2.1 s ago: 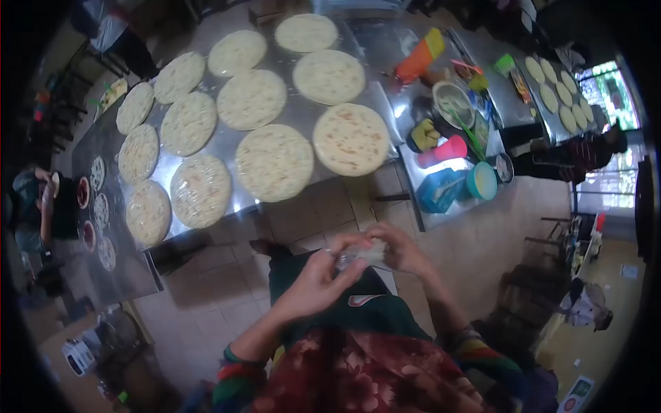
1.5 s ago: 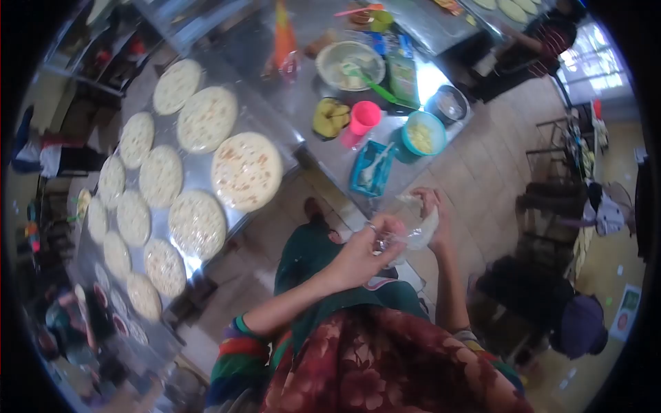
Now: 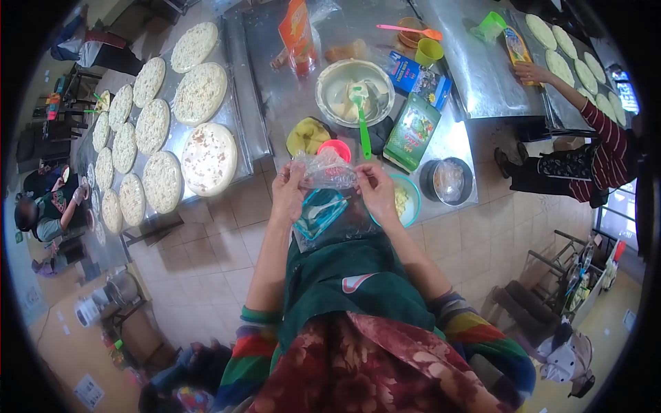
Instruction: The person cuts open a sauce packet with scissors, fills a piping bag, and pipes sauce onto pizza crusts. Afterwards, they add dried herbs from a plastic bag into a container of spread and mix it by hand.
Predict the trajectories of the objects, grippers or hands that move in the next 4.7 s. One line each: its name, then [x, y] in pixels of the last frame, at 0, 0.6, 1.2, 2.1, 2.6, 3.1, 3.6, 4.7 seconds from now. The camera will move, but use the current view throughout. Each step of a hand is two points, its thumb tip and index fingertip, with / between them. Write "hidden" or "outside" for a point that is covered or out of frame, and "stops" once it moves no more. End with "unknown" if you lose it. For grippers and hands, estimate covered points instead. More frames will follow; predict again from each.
clear plastic bag: [328, 172] [329, 163] [327, 165] [338, 152] stops
yellow mayonnaise pouch with blue label: [518, 54] [518, 54] [518, 54] [518, 54] [437, 116] [436, 117] [434, 117] outside
yellow spatula: hidden hidden hidden [499, 110] [426, 100] [431, 100] [481, 115] outside
left hand: [300, 162]/[298, 163] [301, 147]/[304, 149] [298, 141]/[304, 143] [303, 138]/[308, 134] [243, 241]/[247, 229] [251, 237]/[254, 228] [268, 217]/[271, 210] [245, 258]/[249, 252]
right hand: [358, 177]/[356, 166] [350, 179]/[357, 155] [346, 187]/[354, 160] [365, 160]/[374, 151] [459, 131]/[468, 118] [439, 121]/[442, 112] [464, 121]/[465, 127] outside/[450, 1]

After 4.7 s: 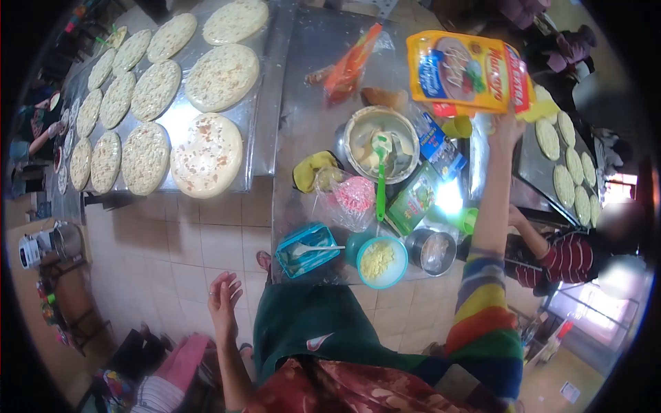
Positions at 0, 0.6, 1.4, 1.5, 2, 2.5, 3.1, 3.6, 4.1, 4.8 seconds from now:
yellow mayonnaise pouch with blue label: [467, 72] [392, 57] [407, 56] stops
yellow spatula: [539, 107] [433, 69] [154, 294] [155, 271] hidden hidden hidden hidden hidden hidden
yellow mayonnaise pouch with red top: hidden hidden hidden hidden hidden [134, 178] [167, 152] [164, 154] [143, 169] [64, 325]
left hand: [224, 284]/[226, 275] [224, 328]/[227, 323] [198, 369]/[200, 364] [191, 365]/[193, 360] [156, 334]/[161, 328] [159, 268]/[165, 264] [159, 252]/[163, 249] [158, 254]/[162, 252] [162, 264]/[165, 261] [99, 320]/[104, 310]
right hand: [509, 98]/[511, 100] [434, 79]/[431, 74] [238, 237]/[241, 234] [245, 214]/[249, 208] [174, 171]/[179, 157] [156, 200]/[156, 196] [175, 159]/[174, 151] [173, 160]/[171, 154] [152, 159]/[151, 153] [72, 306]/[73, 306]

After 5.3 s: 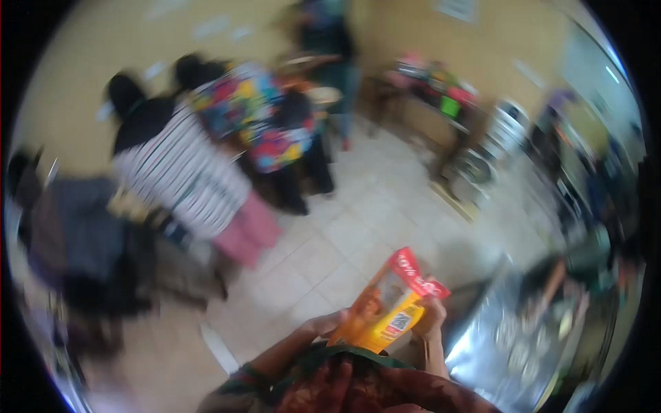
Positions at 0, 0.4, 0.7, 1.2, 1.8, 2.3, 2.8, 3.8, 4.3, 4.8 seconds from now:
yellow mayonnaise pouch with red top: [390, 307] [259, 325] [159, 385] [109, 400] hidden hidden hidden hidden hidden hidden
left hand: [356, 328]/[370, 315] [271, 352]/[270, 331] [182, 397]/[181, 378] [124, 401]/[124, 392] unknown
right hand: [422, 301]/[420, 285] [273, 326]/[267, 304] [167, 372]/[162, 357] [92, 359]/[101, 366] unknown

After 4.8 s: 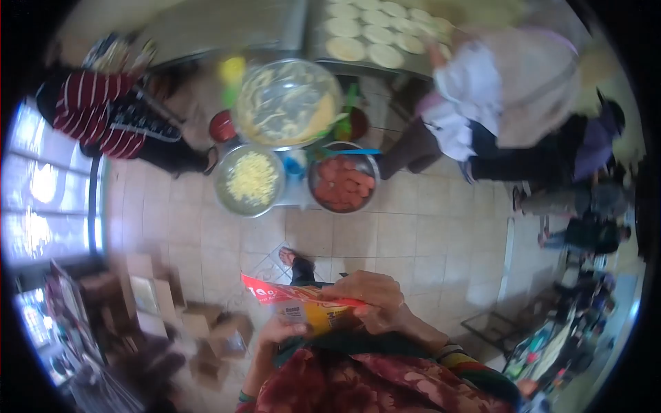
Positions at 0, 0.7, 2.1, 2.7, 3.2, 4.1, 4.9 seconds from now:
yellow mayonnaise pouch with red top: [306, 307] [518, 302] [538, 198] [525, 158] [538, 167] [569, 268] [570, 300]
black-handled scissors: hidden hidden [521, 95] [506, 90] [521, 123] [573, 303] [570, 328]
left hand: [301, 329]/[308, 316] [516, 308]/[514, 299] [543, 208]/[535, 203] [533, 163]/[523, 162] [543, 174]/[535, 171] [570, 269]/[568, 269] [575, 294]/[568, 300]
right hand: [347, 309]/[332, 285] [529, 293]/[525, 286] [521, 118]/[519, 115] [501, 96]/[502, 94] [508, 125]/[506, 130] [558, 310]/[560, 308] [574, 309]/[573, 312]

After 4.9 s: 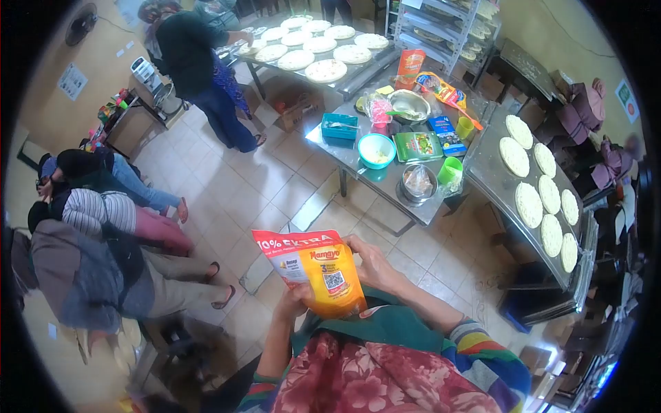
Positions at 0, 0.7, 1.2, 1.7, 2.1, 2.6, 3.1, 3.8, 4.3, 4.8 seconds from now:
yellow mayonnaise pouch with red top: [316, 272] [339, 159] [390, 125] [411, 122] [416, 123] [416, 124] [383, 127] [333, 98] [372, 88] [359, 118]
black-handled scissors: [400, 245] [384, 130] [437, 117] [454, 122] [453, 121] [452, 129] [447, 133] [436, 139] stops
left hand: [300, 289]/[316, 270] [330, 171]/[337, 160] [381, 130]/[386, 127] [402, 123]/[406, 124] [407, 125]/[411, 126] [408, 127]/[411, 130] [375, 129]/[381, 131] [322, 109]/[326, 111] [354, 79]/[364, 80] [347, 93]/[356, 111]
right hand: [338, 266]/[338, 248] [389, 150]/[385, 145] [449, 136]/[452, 123] [462, 134]/[467, 130] [460, 131]/[465, 130] [461, 140]/[465, 136] [449, 139]/[453, 146] [348, 113]/[349, 98] [372, 113]/[383, 110] [371, 132]/[371, 137]

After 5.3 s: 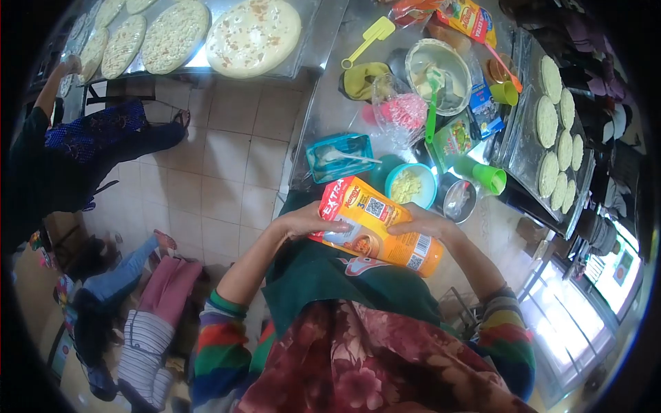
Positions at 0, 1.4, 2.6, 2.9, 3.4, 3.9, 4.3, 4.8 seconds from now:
yellow mayonnaise pouch with red top: [376, 226] [359, 221] stops
left hand: [347, 228]/[353, 215] [335, 205]/[343, 201] [339, 205]/[344, 199] [339, 205]/[344, 200] [339, 204]/[343, 200] [340, 201]/[345, 200] stops
right hand: [388, 233]/[381, 217] [362, 215]/[362, 209] [361, 219]/[360, 211] stops

